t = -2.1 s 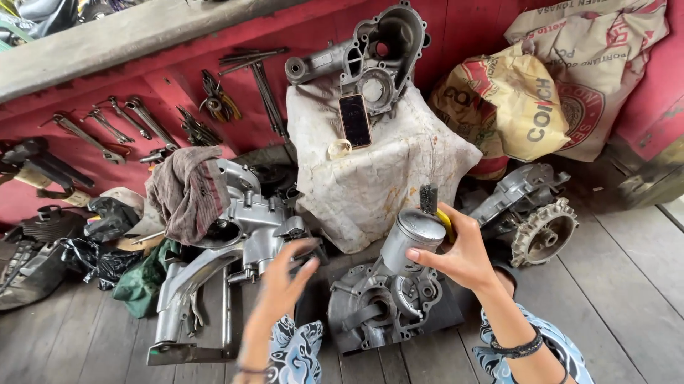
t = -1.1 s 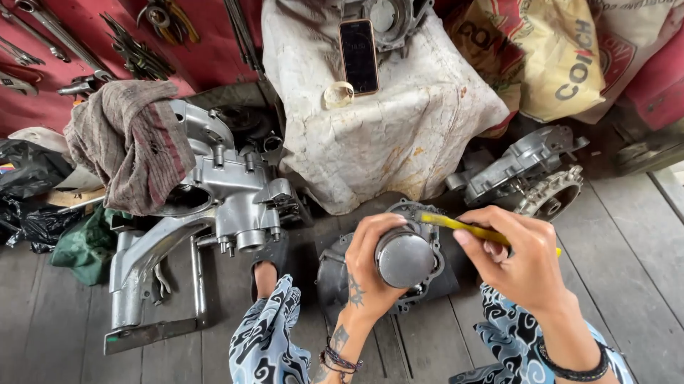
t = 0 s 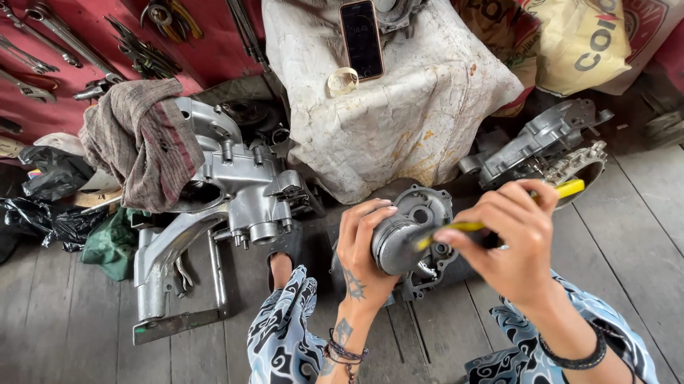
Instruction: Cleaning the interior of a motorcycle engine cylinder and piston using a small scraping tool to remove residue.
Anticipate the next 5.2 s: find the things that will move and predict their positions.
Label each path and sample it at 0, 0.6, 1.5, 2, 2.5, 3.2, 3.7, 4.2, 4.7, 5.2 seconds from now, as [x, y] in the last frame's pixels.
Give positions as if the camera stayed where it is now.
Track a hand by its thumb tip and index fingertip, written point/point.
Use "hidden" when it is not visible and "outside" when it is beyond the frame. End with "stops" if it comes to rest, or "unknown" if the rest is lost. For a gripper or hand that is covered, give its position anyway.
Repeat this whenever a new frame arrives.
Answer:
silver metal piston: [398, 244] [394, 247] [406, 245] [425, 260] [415, 254] [400, 246] [403, 247] [404, 247] [411, 255] [409, 258]
yellow-handled wire brush: [497, 215] [476, 242] [501, 222] [505, 220] [493, 226] [472, 240] [477, 239] [480, 235] [489, 221] [491, 224]
left hand: [416, 242]/[394, 210] [421, 258]/[393, 215] [429, 264]/[408, 214] [441, 284]/[424, 230] [425, 265]/[418, 225] [416, 257]/[399, 221] [416, 260]/[402, 224] [413, 258]/[403, 224] [425, 268]/[414, 231] [427, 268]/[416, 231]
right hand: [430, 232]/[451, 231] [416, 265]/[444, 259] [440, 234]/[467, 238] [448, 226]/[476, 235] [432, 239]/[460, 244] [421, 260]/[449, 259] [423, 255]/[452, 257] [423, 249]/[450, 250] [436, 232]/[462, 234] [439, 235]/[463, 240]

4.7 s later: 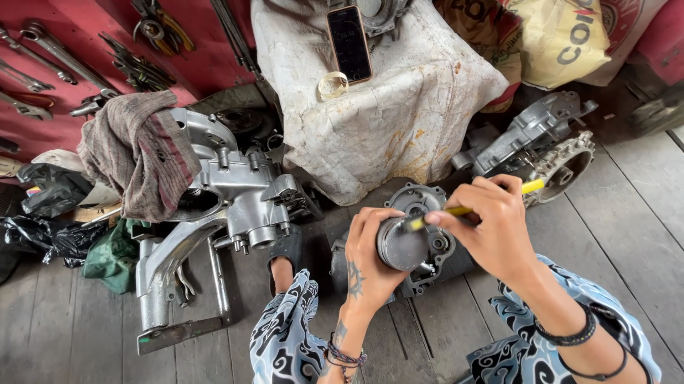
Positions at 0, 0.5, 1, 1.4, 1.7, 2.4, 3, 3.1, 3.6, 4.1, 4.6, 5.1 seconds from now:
silver metal piston: [402, 243] [399, 245] [397, 246] [405, 249] [401, 247] [399, 245] [397, 244] [395, 242] [396, 245] [403, 247] [415, 253] [415, 257]
yellow-handled wire brush: [473, 206] [475, 208] [476, 215] [477, 217] [479, 210] [476, 212] [466, 232] [477, 217] [484, 210] [475, 219] [477, 209] [494, 199]
left hand: [416, 255]/[403, 219] [417, 254]/[404, 218] [413, 261]/[403, 219] [414, 254]/[411, 223] [413, 248]/[406, 220] [405, 245]/[405, 217] [393, 250]/[404, 222] [384, 248]/[402, 219] [391, 241]/[408, 219] [400, 248]/[412, 222] [422, 252]/[419, 222] [433, 289]/[429, 233]
right hand: [424, 218]/[449, 220] [426, 221]/[450, 226] [428, 227]/[454, 232] [427, 229]/[453, 234] [434, 220]/[458, 223] [429, 222]/[454, 227] [416, 255]/[442, 253] [426, 238]/[452, 235] [431, 232]/[461, 232] [428, 246]/[451, 244] [436, 233]/[459, 233] [459, 207]/[474, 213]

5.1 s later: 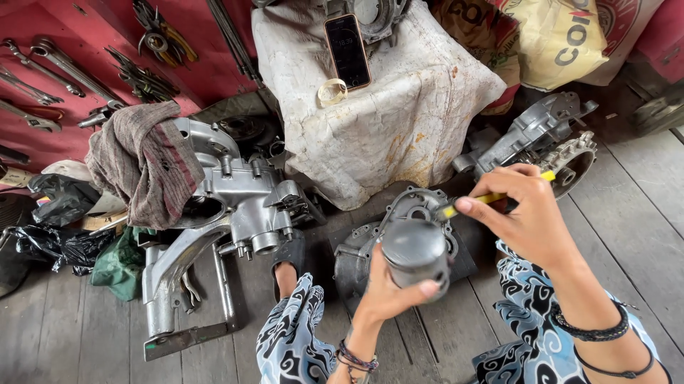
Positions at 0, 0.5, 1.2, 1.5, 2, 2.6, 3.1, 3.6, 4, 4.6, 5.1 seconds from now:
silver metal piston: [416, 256] [395, 253] [401, 244] [402, 241] [390, 237] [398, 241] [398, 243] [395, 250] [398, 246] [396, 242] [395, 236]
yellow-handled wire brush: [493, 196] [469, 218] [479, 223] [482, 225] [489, 212] [474, 209] [482, 207] [488, 210] [484, 215] [489, 208] [472, 227]
left hand: [434, 287]/[430, 232] [400, 270]/[412, 211] [419, 268]/[399, 201] [425, 263]/[387, 196] [417, 259]/[384, 202] [342, 241]/[395, 218] [379, 231]/[379, 198] [381, 257]/[398, 214] [391, 251]/[398, 212] [389, 247]/[392, 207] [379, 234]/[388, 203]
right hand: [458, 206]/[473, 211] [428, 235]/[442, 232] [429, 249]/[454, 244] [425, 248]/[451, 246] [434, 225]/[463, 225] [436, 218]/[449, 223] [429, 230]/[452, 217] [432, 239]/[460, 228] [423, 248]/[452, 231] [427, 237]/[460, 223] [408, 257]/[441, 243]

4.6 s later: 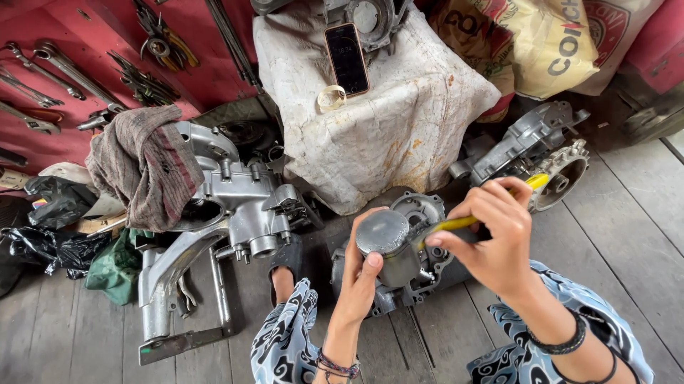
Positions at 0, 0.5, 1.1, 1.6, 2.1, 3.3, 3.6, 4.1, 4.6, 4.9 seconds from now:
yellow-handled wire brush: [479, 214] [462, 232] [479, 218] [465, 230] [478, 217] [461, 230] [460, 233] [482, 213] [477, 218] [482, 213]
left hand: [382, 253]/[386, 213] [373, 240]/[381, 209] [382, 255]/[386, 213] [370, 241]/[384, 211] [372, 243]/[391, 213] [372, 244]/[376, 209] [377, 243]/[381, 211] [366, 243]/[394, 214] [371, 237]/[388, 206] [377, 263]/[390, 215]
right hand: [419, 242]/[451, 229] [401, 262]/[433, 249] [415, 249]/[446, 234] [404, 261]/[435, 245] [419, 246]/[452, 235] [400, 259]/[425, 246] [399, 267]/[429, 252] [420, 241]/[450, 228] [416, 246]/[446, 236] [421, 240]/[450, 228]

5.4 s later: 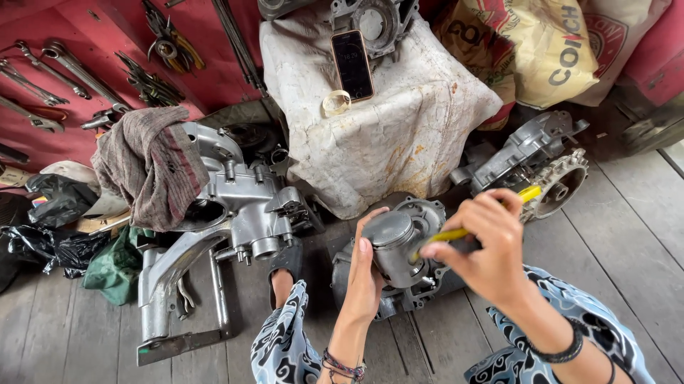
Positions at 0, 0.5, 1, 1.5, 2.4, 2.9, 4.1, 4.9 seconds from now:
silver metal piston: [395, 249] [394, 244] [396, 250] [392, 255] [383, 253] [384, 246] [372, 254] [400, 256]
yellow-handled wire brush: [473, 227] [463, 239] [484, 221] [470, 233] [453, 249] [460, 240] [462, 240] [454, 270]
left hand: [363, 237]/[386, 210] [373, 238]/[383, 210] [365, 240]/[390, 212] [357, 236]/[391, 216] [345, 224]/[389, 216] [344, 232]/[374, 211] [364, 265]/[367, 217] [380, 224]/[404, 208]
right hand: [414, 253]/[441, 241] [405, 275]/[431, 258] [423, 248]/[450, 236] [415, 264]/[443, 252] [402, 292]/[433, 271] [406, 270]/[437, 257] [430, 250]/[440, 243] [428, 283]/[430, 271]

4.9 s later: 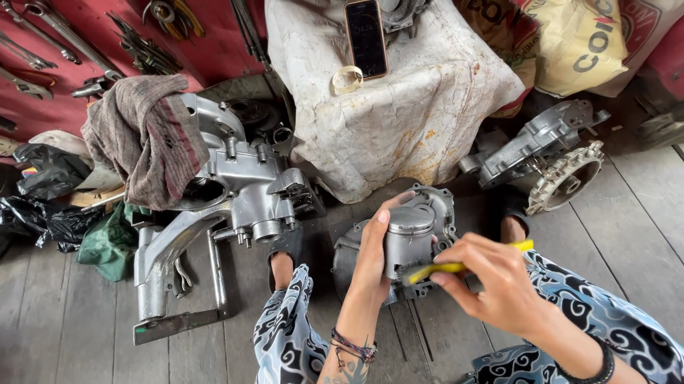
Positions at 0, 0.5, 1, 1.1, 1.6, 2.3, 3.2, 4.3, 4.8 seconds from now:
silver metal piston: [408, 245] [394, 245] [397, 252] [398, 253] [391, 253] [390, 257] [392, 251] [383, 248] [393, 253]
yellow-handled wire brush: [467, 262] [465, 266] [477, 257] [474, 261] [462, 276] [474, 259] [469, 256] [459, 274] [473, 239]
left hand: [389, 211]/[413, 195] [373, 209]/[415, 218] [383, 215]/[408, 224] [382, 215]/[408, 222] [374, 213]/[417, 222] [374, 216]/[414, 224] [374, 213]/[414, 219] [366, 205]/[409, 212] [380, 213]/[414, 214]
right hand: [437, 275]/[441, 263] [431, 272]/[442, 270] [438, 259]/[452, 257] [436, 264]/[446, 262] [425, 282]/[440, 286] [435, 262]/[445, 263] [429, 260]/[443, 261] [425, 277]/[430, 282] [444, 249]/[448, 245]

